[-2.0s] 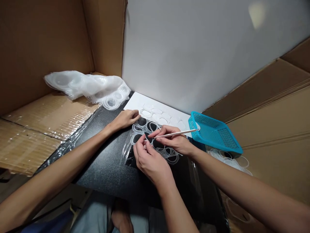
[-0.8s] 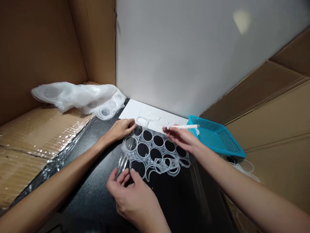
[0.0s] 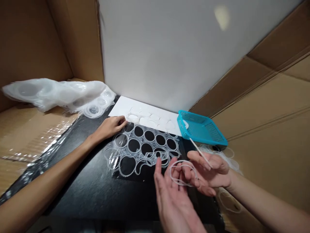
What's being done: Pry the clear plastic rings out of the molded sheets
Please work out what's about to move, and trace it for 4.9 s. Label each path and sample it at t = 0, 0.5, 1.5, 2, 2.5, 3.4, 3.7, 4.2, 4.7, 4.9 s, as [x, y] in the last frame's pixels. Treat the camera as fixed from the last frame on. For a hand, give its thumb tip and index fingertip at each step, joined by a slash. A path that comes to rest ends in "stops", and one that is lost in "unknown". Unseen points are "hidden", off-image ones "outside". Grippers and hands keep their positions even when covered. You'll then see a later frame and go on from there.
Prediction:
white flat pry tool: [200, 153] [240, 162] [234, 157] [205, 177] [205, 177] [236, 208] [257, 230] [220, 216] [205, 209] [203, 208]
clear molded sheet of rings: [144, 148] [144, 148] [144, 147] [146, 148] [148, 146] [147, 149] stops
clear plastic trim loops: [183, 173] [186, 172] [206, 162] hidden hidden hidden hidden hidden hidden hidden
left hand: [127, 123]/[123, 127] [127, 123]/[123, 127] [128, 124]/[123, 127] [135, 127]/[131, 129] [163, 159]/[160, 160] [165, 177]/[163, 172] [166, 197]/[171, 187] [158, 187]/[160, 178] [164, 204]/[167, 189] [165, 205]/[168, 190]
right hand: [209, 168]/[205, 169] [214, 187]/[211, 173] [203, 145]/[202, 147] [209, 173]/[206, 175] [198, 170]/[196, 170] unknown

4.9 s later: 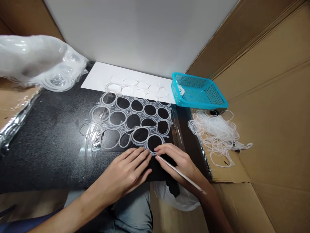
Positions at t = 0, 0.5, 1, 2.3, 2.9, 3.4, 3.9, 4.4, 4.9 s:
white flat pry tool: [181, 174] [178, 173] [173, 172] [156, 175] [151, 173] [155, 169] [262, 116] hidden hidden
clear plastic ring: [155, 143] [155, 143] [155, 143] [155, 142] [156, 142] [155, 142] [225, 100] [206, 138] [193, 140]
left hand: [150, 168]/[154, 155] [149, 168]/[154, 155] [150, 167]/[153, 155] [150, 166]/[153, 156] [151, 167]/[153, 154] [151, 162]/[153, 150] [151, 161]/[156, 151] [139, 149]/[147, 147] [137, 142]/[140, 135]
right hand: [159, 158]/[157, 158] [159, 158]/[157, 158] [156, 156]/[154, 157] [155, 150]/[150, 148] [156, 149]/[152, 147] [157, 146]/[154, 146] [228, 105]/[224, 105] [221, 140]/[207, 141] [210, 139]/[198, 138]

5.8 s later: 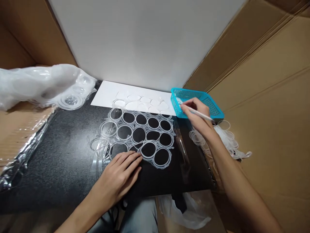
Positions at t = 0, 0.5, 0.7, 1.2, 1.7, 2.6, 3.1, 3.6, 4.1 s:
white flat pry tool: [198, 113] [170, 173] [169, 170] [164, 178] [157, 183] [179, 176] [174, 185] [165, 187] [179, 169]
clear plastic ring: [162, 157] [162, 157] [162, 157] [162, 157] [149, 150] [149, 150] [149, 150] [147, 149] [155, 151]
left hand: [139, 168]/[146, 158] [139, 169]/[147, 159] [139, 169]/[146, 159] [140, 166]/[146, 159] [141, 165]/[146, 159] [142, 156]/[141, 153] [151, 155]/[150, 157] stops
right hand: [181, 108]/[181, 108] [150, 160]/[149, 161] [149, 159]/[148, 160] [149, 158]/[146, 160] [149, 156]/[144, 159] [158, 156]/[157, 159] [156, 161]/[154, 162] [156, 158]/[152, 158] [171, 147]/[169, 148]

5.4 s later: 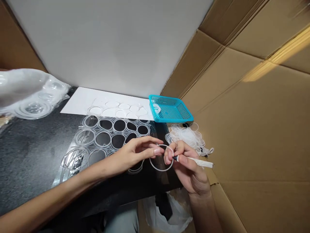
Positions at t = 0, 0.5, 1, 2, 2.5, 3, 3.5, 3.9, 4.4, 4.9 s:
white flat pry tool: [194, 161] [199, 174] [200, 180] [195, 189] [198, 225] [189, 218] [189, 217] [192, 214] [184, 186] [166, 156]
clear plastic ring: [161, 158] [161, 167] [160, 173] [154, 180] [152, 179] [152, 180] [152, 182] [152, 181] [147, 172] [135, 158]
left hand: [161, 152]/[164, 145] [156, 154]/[159, 162] [155, 159]/[157, 169] [154, 172]/[154, 176] [154, 176]/[155, 179] [149, 177]/[149, 180] [148, 178]/[148, 182] [146, 170]/[144, 184] [145, 157]/[137, 179] [130, 148]/[126, 157]
right hand: [179, 156]/[178, 159] [183, 167]/[182, 169] [185, 173]/[183, 175] [171, 179]/[172, 180] [175, 175]/[160, 170] [159, 181]/[157, 181] [160, 181]/[158, 181] [164, 174]/[159, 184] [162, 161]/[157, 179] [147, 151]/[144, 163]

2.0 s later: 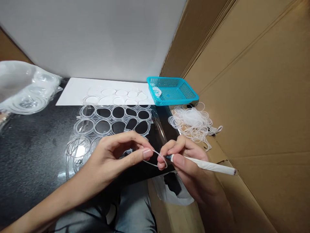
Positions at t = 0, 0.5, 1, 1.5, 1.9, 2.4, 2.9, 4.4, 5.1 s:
white flat pry tool: [201, 164] [207, 201] [195, 195] [195, 193] [199, 190] [190, 162] [167, 135] [138, 122] [144, 115]
clear plastic ring: [154, 159] [152, 158] [152, 159] [152, 161] [152, 160] [148, 153] [134, 140] [126, 122] [129, 119]
left hand: [154, 151]/[154, 155] [154, 155]/[155, 158] [148, 156]/[149, 159] [148, 157]/[147, 161] [145, 150]/[144, 164] [143, 137]/[137, 160] [127, 130]/[125, 140] [114, 110]/[109, 124] [118, 111]/[116, 123]
right hand: [173, 156]/[174, 158] [178, 152]/[162, 149] [161, 159]/[157, 159] [161, 160]/[158, 159] [165, 152]/[159, 163] [163, 140]/[159, 159] [146, 132]/[145, 144] [135, 121]/[136, 129] [137, 118]/[140, 126]

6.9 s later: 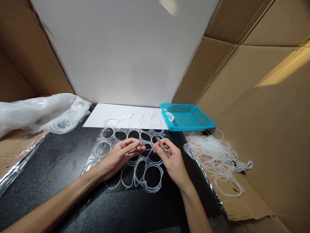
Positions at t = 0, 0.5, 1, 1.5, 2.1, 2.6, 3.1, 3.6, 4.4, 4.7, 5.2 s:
white flat pry tool: [162, 146] [172, 150] [180, 152] [179, 154] [180, 153] [180, 153] [238, 156] [235, 187] [153, 199] [165, 195] [177, 200]
clear plastic ring: [149, 147] [153, 149] [153, 153] [153, 153] [153, 153] [153, 154] hidden hidden hidden hidden hidden
left hand: [140, 141]/[141, 145] [144, 149]/[145, 148] [144, 151]/[144, 150] [144, 152]/[143, 152] [143, 152]/[143, 153] [144, 153]/[145, 153] [144, 154]/[144, 153] [148, 167]/[146, 159] [126, 187]/[126, 185] [121, 183]/[118, 184] [120, 166]/[120, 158]
right hand: [155, 144]/[155, 148] [161, 146]/[161, 146] [161, 150]/[166, 152] [161, 151]/[166, 153] [161, 150]/[166, 153] [161, 149]/[166, 151] [222, 150]/[221, 151] [227, 182]/[225, 178] [154, 188]/[151, 182] [167, 188]/[163, 190] [170, 180]/[161, 173]

